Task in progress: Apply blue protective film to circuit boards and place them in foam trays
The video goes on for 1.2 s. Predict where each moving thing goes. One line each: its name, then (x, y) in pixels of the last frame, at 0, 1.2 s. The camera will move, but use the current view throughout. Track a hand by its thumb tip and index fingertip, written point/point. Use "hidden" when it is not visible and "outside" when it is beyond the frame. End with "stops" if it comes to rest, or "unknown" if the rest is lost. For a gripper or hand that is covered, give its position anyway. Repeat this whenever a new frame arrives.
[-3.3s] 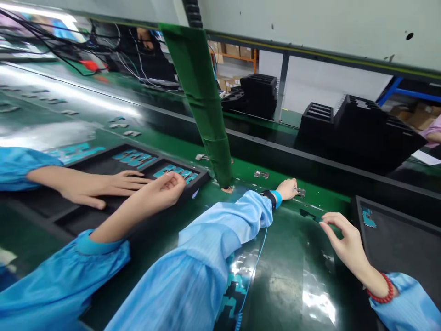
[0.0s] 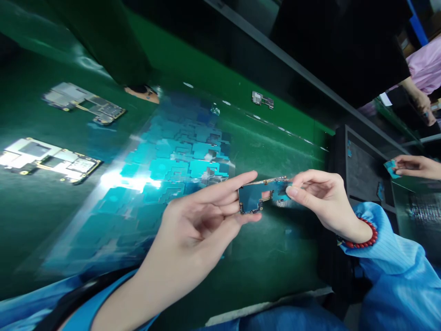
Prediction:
left hand: (250, 210)/(256, 175) (257, 202)/(254, 177)

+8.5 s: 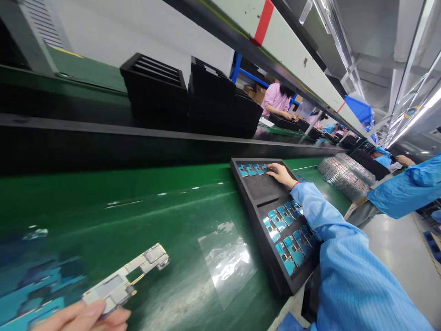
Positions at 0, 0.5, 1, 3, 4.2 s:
small circuit board: (269, 170) (278, 170) (275, 166) hidden (270, 170)
small circuit board: hidden hidden (2, 295) outside outside
blue protective film piece: (269, 170) (278, 170) (275, 166) hidden (270, 170)
blue protective film piece: hidden hidden hidden outside (34, 311)
right hand: (267, 171)/(267, 167) (283, 173)/(284, 170) (275, 164)/(279, 168) (141, 294)/(124, 293) (147, 251)/(161, 250)

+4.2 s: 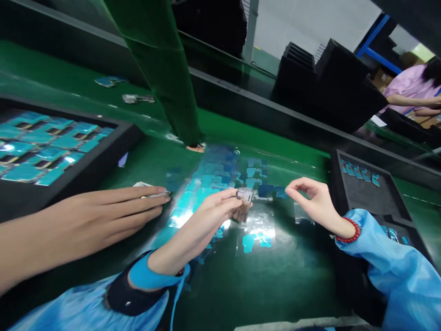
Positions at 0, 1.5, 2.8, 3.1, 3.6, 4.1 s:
small circuit board: (245, 196) (255, 197) (254, 202) stops
blue protective film piece: (271, 191) (253, 192) stops
left hand: (246, 200)/(248, 202) (243, 198)/(244, 190) (247, 210)/(244, 194) (248, 209)/(245, 194) (251, 206)/(248, 198) (251, 206)/(246, 199)
right hand: (287, 190)/(289, 194) (273, 199)/(275, 196) (269, 201)/(273, 199) stops

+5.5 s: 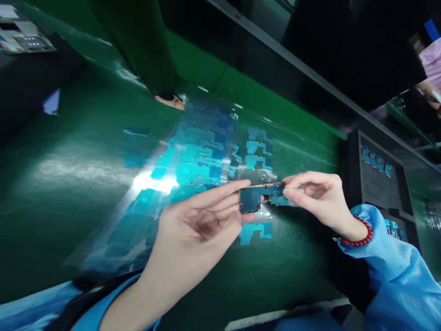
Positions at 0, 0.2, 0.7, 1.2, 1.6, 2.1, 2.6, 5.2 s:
small circuit board: (262, 196) (262, 196) (261, 195) (260, 196) (261, 197) (260, 196) (258, 196) (420, 183)
blue protective film piece: (262, 196) (262, 196) (261, 195) (260, 196) (261, 197) (260, 196) (258, 196) (420, 183)
left hand: (248, 209)/(250, 184) (250, 211)/(251, 184) (253, 210)/(249, 184) (246, 209)/(248, 185) (247, 211)/(248, 185) (257, 204)/(250, 185) (254, 199)/(247, 189) unknown
right hand: (284, 195)/(288, 192) (284, 195)/(287, 193) (283, 196)/(287, 192) (283, 195)/(287, 193) (283, 196)/(287, 192) (283, 197)/(285, 193) (281, 196)/(283, 195) (381, 176)/(384, 174)

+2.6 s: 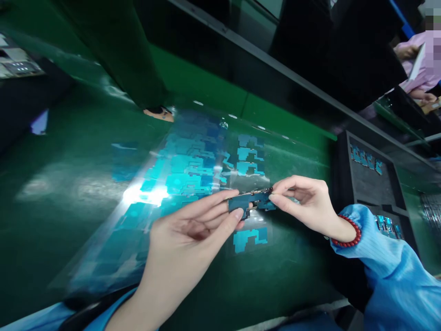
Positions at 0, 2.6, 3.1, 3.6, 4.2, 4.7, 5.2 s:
small circuit board: (250, 202) (410, 178) (415, 180) (432, 196) stops
blue protective film piece: (250, 202) (410, 178) (415, 180) (432, 196) stops
blue protective film piece: (250, 238) (250, 238) (250, 238) (250, 238) (256, 205) (252, 202) (250, 205)
right hand: (270, 201)/(273, 200) (374, 173)/(377, 171) (371, 167)/(373, 170) unknown

